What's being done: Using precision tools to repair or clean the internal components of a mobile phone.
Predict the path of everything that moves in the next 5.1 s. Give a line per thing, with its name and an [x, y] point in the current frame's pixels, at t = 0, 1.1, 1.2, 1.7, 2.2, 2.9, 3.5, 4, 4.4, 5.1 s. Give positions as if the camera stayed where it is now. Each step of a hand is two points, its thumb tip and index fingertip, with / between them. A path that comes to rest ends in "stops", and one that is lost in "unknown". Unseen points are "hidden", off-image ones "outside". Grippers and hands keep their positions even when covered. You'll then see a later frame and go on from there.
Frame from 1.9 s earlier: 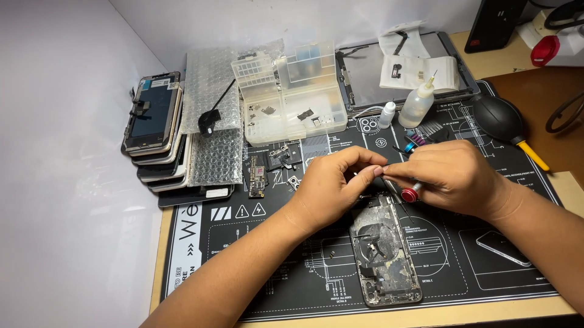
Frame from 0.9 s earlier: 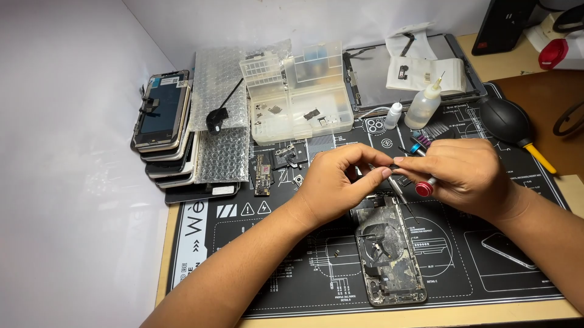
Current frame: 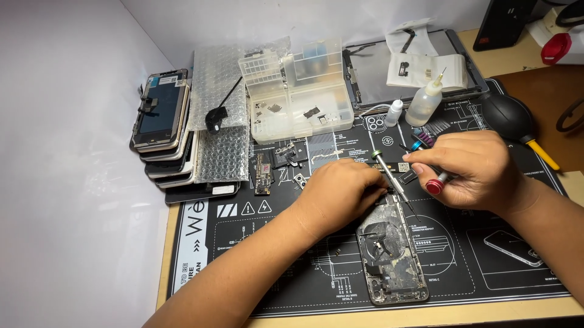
red-capped precision screwdriver: [439, 182] [430, 187] [429, 188] [432, 189] [429, 186] [416, 190] [414, 200] stops
left hand: [384, 191]/[379, 188] [394, 173]/[394, 165] [396, 177]/[396, 166] [389, 169]/[393, 156] [389, 177]/[391, 169] [374, 193]/[370, 191] [382, 197]/[372, 197] [373, 186]/[371, 185] [375, 182]/[373, 183] [367, 187]/[373, 183]
right hand: [415, 163]/[409, 161] [402, 172]/[401, 162] [402, 174]/[400, 165] [402, 175]/[402, 160] [399, 173]/[399, 164] [400, 184]/[396, 182] [413, 200]/[392, 197] [412, 202]/[390, 196] [412, 202]/[390, 196] [407, 202]/[389, 196]

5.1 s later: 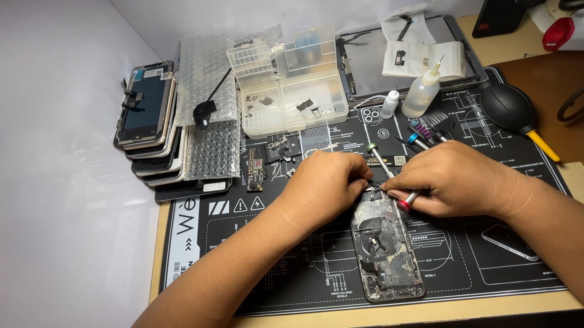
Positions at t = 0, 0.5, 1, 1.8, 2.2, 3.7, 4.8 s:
red-capped precision screwdriver: [409, 200] [430, 168] [434, 140] [396, 170] [405, 148] hidden hidden
left hand: [363, 183]/[369, 178] [357, 174]/[364, 171] [340, 190]/[344, 194] [344, 188]/[353, 192] [342, 188]/[346, 191] [335, 186]/[343, 189] [355, 186]/[349, 187]
right hand: [403, 197]/[385, 191] [418, 168]/[403, 165] [412, 157]/[411, 134] [384, 185]/[394, 149] [395, 171]/[419, 120] [381, 170]/[388, 155] [390, 180]/[414, 125]

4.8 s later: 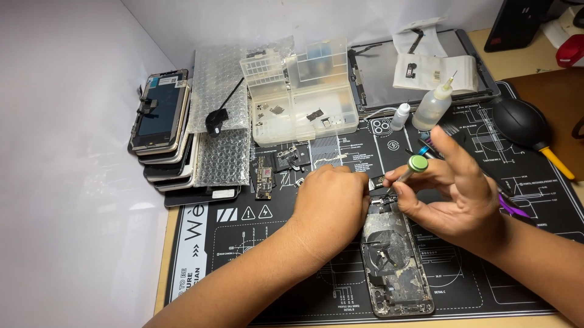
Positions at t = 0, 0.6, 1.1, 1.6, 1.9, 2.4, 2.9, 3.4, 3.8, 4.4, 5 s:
green-capped precision screwdriver: [404, 177] [395, 179] [392, 185] [395, 186] [394, 189] [395, 188] [395, 188] [412, 182] [403, 182] [423, 162] [433, 158]
left hand: [363, 197]/[357, 197] [365, 198]/[357, 197] [366, 198]/[357, 197] [365, 197]/[358, 198] [366, 198]/[358, 197] [364, 197]/[357, 197] [363, 196]/[357, 197] [365, 198]/[357, 197] [365, 197]/[356, 197] [371, 199]/[363, 198] [386, 202]/[375, 200]
right hand: [399, 192]/[425, 139] [393, 189]/[404, 159] [389, 194]/[396, 170] [391, 200]/[398, 171] [393, 201]/[401, 175] [394, 198]/[403, 171] [394, 197]/[401, 171] [406, 190]/[423, 156] [398, 193]/[407, 156] [412, 178]/[439, 141] [417, 175]/[446, 138]

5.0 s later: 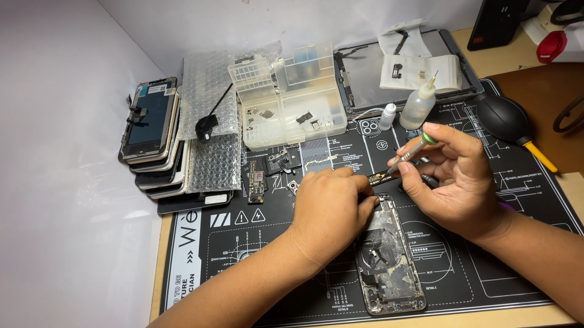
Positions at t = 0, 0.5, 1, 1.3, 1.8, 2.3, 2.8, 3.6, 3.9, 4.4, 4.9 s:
green-capped precision screwdriver: [409, 155] [413, 153] [412, 151] [413, 150] [413, 149] [414, 150] [415, 150] [418, 150] [432, 145] stops
left hand: [376, 201]/[366, 199] [374, 196]/[363, 201] [370, 195]/[362, 200] [374, 200]/[367, 202] [377, 195]/[362, 193] [376, 195]/[363, 193] [369, 182]/[360, 183] [375, 193]/[362, 193] [367, 194]/[361, 192] [353, 165]/[370, 160] [362, 157]/[369, 152]
right hand: [404, 173]/[428, 135] [405, 171]/[432, 133] [404, 169]/[433, 130] [405, 169]/[432, 129] [404, 169]/[431, 129] [404, 169]/[434, 130] [405, 169]/[435, 128] [408, 167]/[440, 127] [417, 161]/[458, 123] [420, 154]/[465, 116] [420, 155]/[462, 119]

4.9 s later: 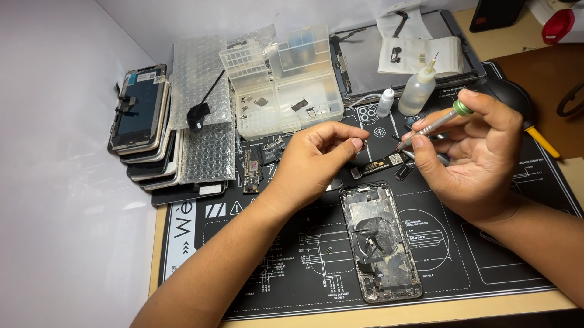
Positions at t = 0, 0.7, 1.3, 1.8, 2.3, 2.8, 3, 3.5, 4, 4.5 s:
green-capped precision screwdriver: [433, 126] [440, 124] [422, 123] [408, 121] [403, 121] [407, 119] [418, 117] [405, 169] [403, 169] [404, 174]
left hand: [359, 144]/[367, 138] [371, 180]/[371, 179] [354, 147]/[360, 137] [351, 152]/[350, 149] [365, 160]/[369, 151] [354, 160]/[358, 152] [368, 163]/[366, 154] [354, 153]/[370, 118] [368, 163]/[374, 116] [378, 165]/[381, 146]
right hand: [419, 141]/[464, 101] [420, 139]/[470, 101] [408, 138]/[449, 98] [394, 136]/[429, 96] [389, 135]/[418, 98] [394, 134]/[423, 95] [406, 132]/[438, 89] [386, 164]/[384, 144] [392, 164]/[387, 149] [387, 167]/[389, 155]

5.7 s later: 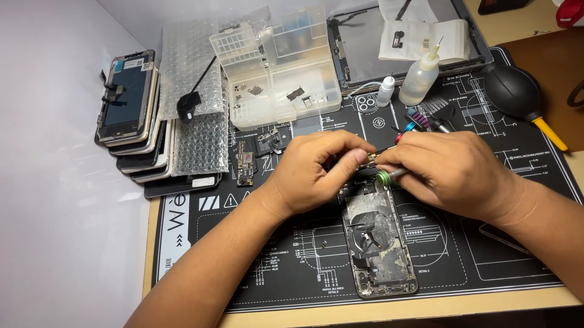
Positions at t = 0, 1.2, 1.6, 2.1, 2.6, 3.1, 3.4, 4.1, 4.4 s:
green-capped precision screwdriver: [391, 176] [390, 180] [390, 179] [392, 181] [390, 186] [387, 190] [398, 163] [393, 188] [394, 188]
left hand: [364, 159]/[371, 154] [357, 196]/[341, 204] [359, 197]/[344, 202] [353, 148]/[338, 147] [357, 184]/[355, 176] [361, 188]/[366, 184] [361, 187]/[363, 183] [366, 190]/[361, 185] [366, 190]/[362, 185]
right hand: [388, 168]/[383, 162] [396, 182]/[388, 173] [395, 181]/[387, 172] [393, 183]/[385, 176] [394, 189]/[387, 179] [391, 188]/[388, 180] [394, 164]/[386, 157] [399, 191]/[381, 181] [398, 191]/[380, 182]

